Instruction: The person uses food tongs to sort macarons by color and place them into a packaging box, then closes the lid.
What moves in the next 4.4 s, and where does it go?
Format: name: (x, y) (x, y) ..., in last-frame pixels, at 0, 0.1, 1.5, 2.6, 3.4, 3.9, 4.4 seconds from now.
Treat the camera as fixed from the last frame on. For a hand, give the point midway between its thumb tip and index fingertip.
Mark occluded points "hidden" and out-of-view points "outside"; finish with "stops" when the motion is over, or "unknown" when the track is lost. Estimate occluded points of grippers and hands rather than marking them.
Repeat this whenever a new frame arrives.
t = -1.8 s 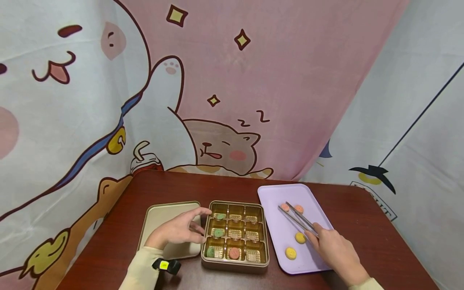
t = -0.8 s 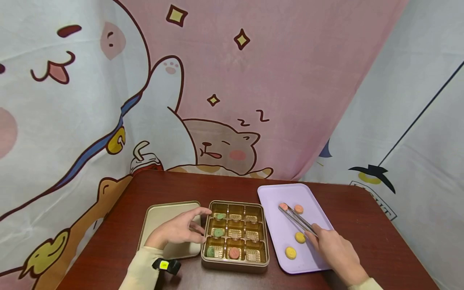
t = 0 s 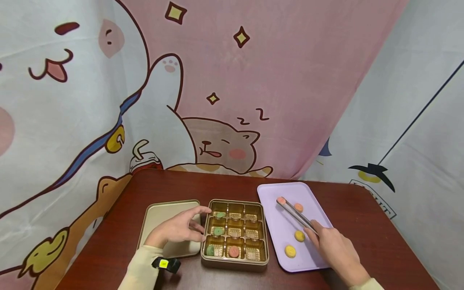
metal food tongs: (300, 217) (299, 216) (268, 228) (263, 233) (280, 224) (304, 215) (314, 219)
pink macaron: (281, 201) (280, 199) (244, 211) (236, 233) stops
right hand: (314, 232) (312, 230) (285, 243) (280, 249) (296, 240) (317, 229) (327, 229)

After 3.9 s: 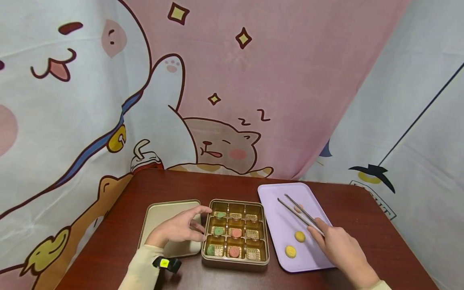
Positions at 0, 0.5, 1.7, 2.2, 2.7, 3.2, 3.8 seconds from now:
metal food tongs: (304, 215) (314, 219) (316, 222) (312, 220) (303, 216) (292, 216) (275, 221)
pink macaron: (298, 209) (298, 209) (299, 207) (294, 202) (283, 196) (270, 196) (252, 202)
right hand: (317, 229) (327, 230) (330, 238) (326, 236) (316, 230) (305, 230) (290, 236)

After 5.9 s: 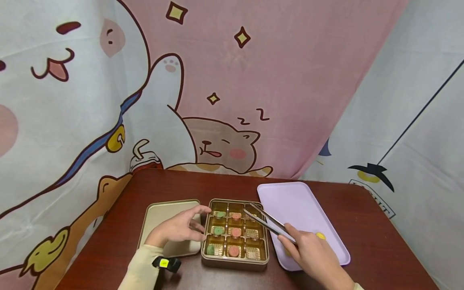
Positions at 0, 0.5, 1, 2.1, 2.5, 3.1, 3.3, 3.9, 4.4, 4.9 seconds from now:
metal food tongs: (271, 223) (282, 226) (297, 234) (318, 257) (317, 260) (317, 260) (317, 261) (317, 259) (313, 252) (303, 251)
yellow macaron: (290, 250) (290, 250) (290, 250) (290, 250) (290, 250) (290, 248) (290, 247) (290, 245) (287, 238) (274, 238)
right hand: (288, 239) (298, 241) (313, 245) (336, 269) (335, 273) (335, 274) (335, 273) (335, 272) (332, 266) (320, 263)

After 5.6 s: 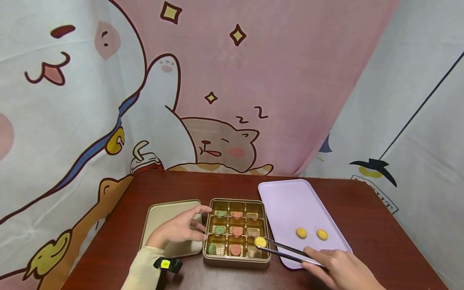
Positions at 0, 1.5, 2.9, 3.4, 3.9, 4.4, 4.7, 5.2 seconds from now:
metal food tongs: (289, 252) (305, 246) (326, 245) (325, 246) (325, 246) (324, 246) (322, 244) (317, 238)
yellow macaron: (260, 242) (255, 254) stops
yellow macaron: (302, 233) (302, 233) (302, 233) (301, 233) (301, 232) (299, 232) (297, 230) (291, 223)
right hand: (307, 262) (323, 259) (347, 259) (345, 262) (344, 262) (342, 263) (340, 262) (336, 253)

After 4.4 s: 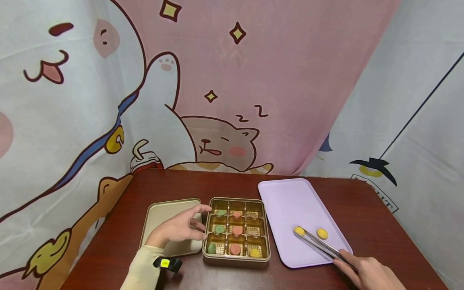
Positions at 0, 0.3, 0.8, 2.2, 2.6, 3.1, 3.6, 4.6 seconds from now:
metal food tongs: (323, 245) (322, 243) (317, 237) (284, 235) (285, 235) (287, 235) (297, 235) (324, 239)
yellow macaron: (299, 231) (297, 229) (291, 222) (256, 227) (255, 232) stops
right hand: (342, 262) (340, 261) (336, 253) (301, 245) (301, 246) (303, 246) (314, 247) (343, 252)

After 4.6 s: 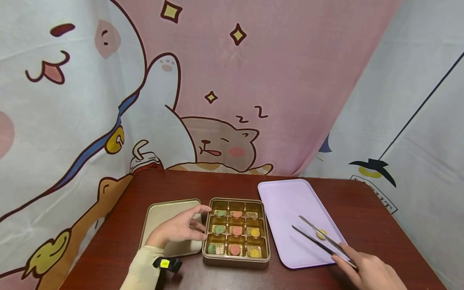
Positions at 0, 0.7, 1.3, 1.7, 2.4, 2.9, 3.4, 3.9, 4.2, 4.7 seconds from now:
metal food tongs: (323, 239) (343, 248) (345, 251) (345, 252) (341, 246) (334, 241) (317, 233) (296, 225) (284, 223) (277, 221)
yellow macaron: (321, 234) (321, 234) (320, 233) (320, 233) (316, 227) (310, 223) (292, 215) (273, 210) (261, 209) (252, 214)
right hand: (343, 253) (362, 267) (366, 273) (364, 273) (359, 268) (353, 260) (333, 249) (312, 239) (301, 237) (294, 231)

